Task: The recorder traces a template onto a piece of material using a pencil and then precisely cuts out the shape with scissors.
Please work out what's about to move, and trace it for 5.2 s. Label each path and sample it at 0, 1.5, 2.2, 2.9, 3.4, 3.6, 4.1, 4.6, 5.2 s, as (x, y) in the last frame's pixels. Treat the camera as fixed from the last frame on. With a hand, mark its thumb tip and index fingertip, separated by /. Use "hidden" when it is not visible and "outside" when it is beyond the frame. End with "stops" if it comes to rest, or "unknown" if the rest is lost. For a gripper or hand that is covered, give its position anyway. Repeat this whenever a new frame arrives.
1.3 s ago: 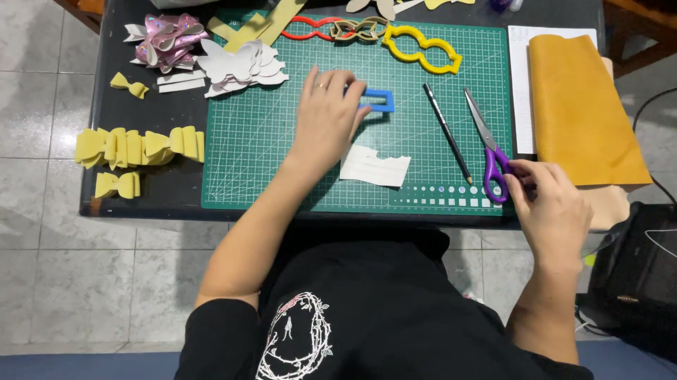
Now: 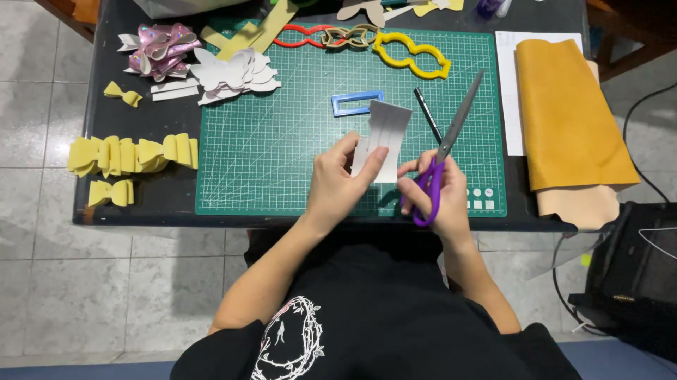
purple-handled scissors: (441, 156) (402, 205) stops
left hand: (383, 151)/(371, 164) (386, 167)/(385, 169) (387, 168)/(385, 170) (392, 163)/(387, 170) (385, 160)/(381, 169) (386, 160)/(382, 167) (386, 161)/(385, 164) (375, 156)/(375, 158) (380, 163)/(374, 165)
right hand: (398, 181)/(420, 170) (375, 245)/(385, 231) (374, 246)/(388, 234) (373, 243)/(390, 237) (372, 244)/(386, 231) (373, 243)/(387, 234) (372, 241)/(389, 236) (370, 244)/(388, 238) (372, 241)/(389, 233)

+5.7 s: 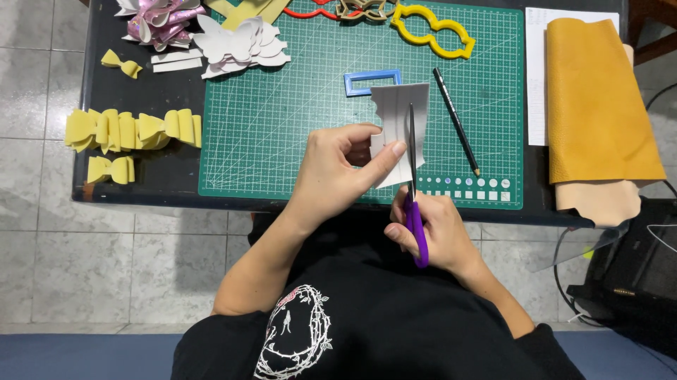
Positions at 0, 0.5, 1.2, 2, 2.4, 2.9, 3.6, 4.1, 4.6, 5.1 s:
purple-handled scissors: (413, 194) (412, 194) (412, 195) (414, 192) (415, 193) (415, 191) (418, 188) (416, 187) (415, 188) (417, 180)
white piece of material with pencil lines: (400, 131) (397, 142) (397, 149) (398, 160) (399, 161) (399, 162) (400, 171) stops
left hand: (392, 147)/(383, 158) (397, 138)/(385, 151) (400, 149)/(385, 158) (399, 141)/(379, 157) (400, 143)/(375, 162) (401, 142)/(377, 162) (404, 141)/(403, 142) stops
right hand: (380, 231)/(400, 227) (381, 229)/(397, 224) (380, 229)/(403, 228) (381, 229)/(402, 224) (382, 226)/(406, 227) (382, 223)/(406, 225) (387, 218)/(413, 231) (386, 221)/(417, 229) (382, 222)/(412, 232) (387, 216)/(413, 225)

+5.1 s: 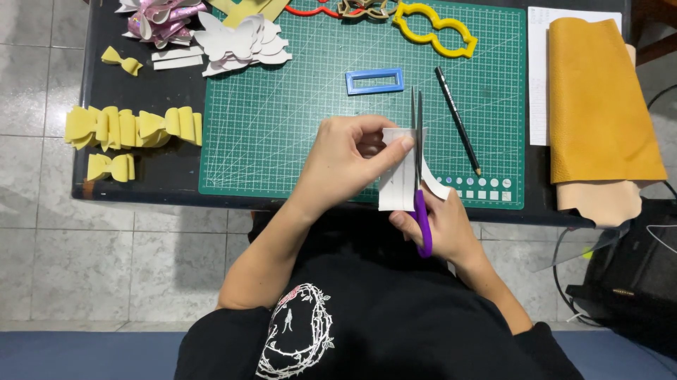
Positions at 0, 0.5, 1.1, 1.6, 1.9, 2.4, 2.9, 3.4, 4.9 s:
purple-handled scissors: (419, 179) (463, 149) (479, 130) (469, 145) (427, 191) (420, 189) (422, 189) (422, 187) (450, 158)
white piece of material with pencil lines: (399, 169) (395, 142) (388, 140) (384, 146) (381, 142) (385, 145) (386, 146) (383, 145) (386, 166)
left hand: (406, 142)/(405, 144) (414, 150)/(411, 133) (383, 140)/(373, 108) (411, 153)/(402, 145) (406, 143)/(401, 145) (410, 141)/(402, 148) (412, 146)/(407, 151) (413, 143)/(408, 150) (403, 188)/(402, 157)
right hand: (389, 215)/(415, 225) (415, 173)/(420, 174) (431, 148)/(432, 148) (424, 162)/(422, 166) (402, 243)/(398, 215) (395, 240)/(397, 214) (394, 235)/(400, 219) (386, 227)/(401, 226) (412, 180)/(412, 179)

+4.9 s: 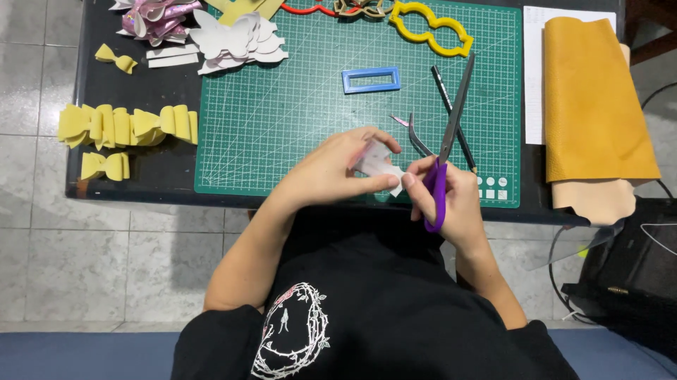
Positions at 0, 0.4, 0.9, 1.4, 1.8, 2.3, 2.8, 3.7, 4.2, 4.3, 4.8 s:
purple-handled scissors: (443, 156) (449, 147) (408, 200) (409, 184) stops
white piece of material with pencil lines: (380, 165) (407, 126) (398, 99) (408, 102) (410, 103) (409, 105) (409, 105) (411, 114) (410, 113) stops
left hand: (396, 187)/(396, 155) (398, 156)/(398, 156) (395, 130)/(395, 134) (402, 130)/(400, 135) (402, 133)/(405, 132) (402, 134)/(406, 132) (403, 134)/(404, 135) (406, 136)/(409, 135) (404, 134)/(406, 132) (405, 132)/(406, 133) (398, 125)/(396, 129)
right hand: (406, 179)/(406, 178) (408, 165)/(409, 167) (379, 241)/(387, 224) (378, 225)/(385, 208) (377, 226)/(387, 207) (376, 223)/(390, 211) stops

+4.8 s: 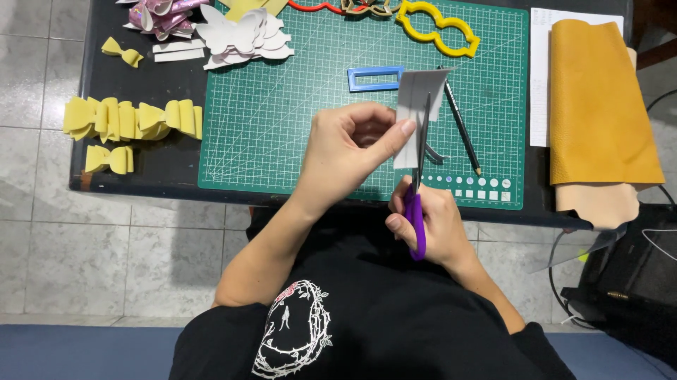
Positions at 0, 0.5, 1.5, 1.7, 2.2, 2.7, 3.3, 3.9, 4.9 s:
purple-handled scissors: (417, 183) (420, 182) (421, 178) (421, 178) (421, 178) (419, 177) (419, 177) (419, 176) (425, 167)
white piece of material with pencil lines: (416, 115) (417, 121) (413, 139) (413, 137) (413, 136) (410, 148) (409, 149) (407, 158) (412, 168)
right hand: (381, 221)/(396, 215) (384, 216)/(399, 214) (382, 217)/(398, 215) (383, 216)/(399, 217) (382, 214)/(400, 219) (383, 216)/(403, 215) (382, 214)/(405, 219) (384, 211)/(407, 218) (386, 206)/(410, 209)

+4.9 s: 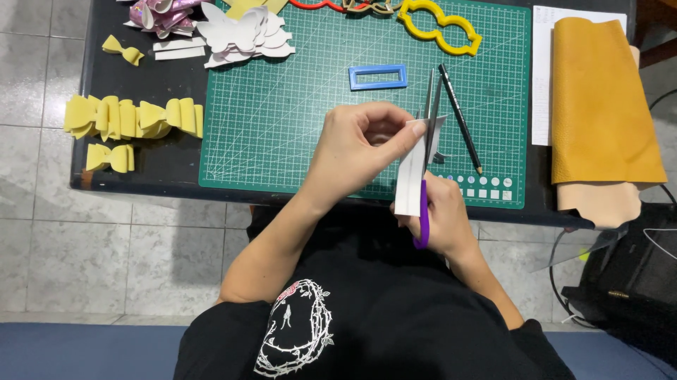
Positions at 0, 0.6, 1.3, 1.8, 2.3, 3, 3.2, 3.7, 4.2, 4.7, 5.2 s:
purple-handled scissors: (426, 166) (468, 129) (484, 120) (469, 132) (422, 174) (423, 173) (423, 172) (421, 171) (425, 167) (471, 144) (470, 136)
white piece of material with pencil lines: (413, 167) (402, 145) (397, 129) (392, 132) (387, 129) (389, 129) (388, 128) (390, 128) (394, 132) (400, 146) (424, 124)
left hand: (420, 127)/(419, 131) (418, 152)/(420, 150) (407, 131)/(410, 122) (419, 139)/(414, 134) (419, 129)/(411, 133) (419, 128)/(413, 132) (419, 127)/(414, 131) (417, 127)/(412, 132) (422, 133)/(416, 137) (420, 163)/(417, 157) (408, 147)/(412, 142)
right hand: (386, 205)/(411, 208) (421, 144)/(427, 144) (434, 138)/(434, 137) (422, 152)/(421, 160) (390, 217)/(397, 199) (387, 208)/(402, 210) (385, 206)/(401, 209) (387, 198)/(401, 208) (391, 196)/(403, 204) (427, 156)/(428, 157) (425, 154)/(426, 155)

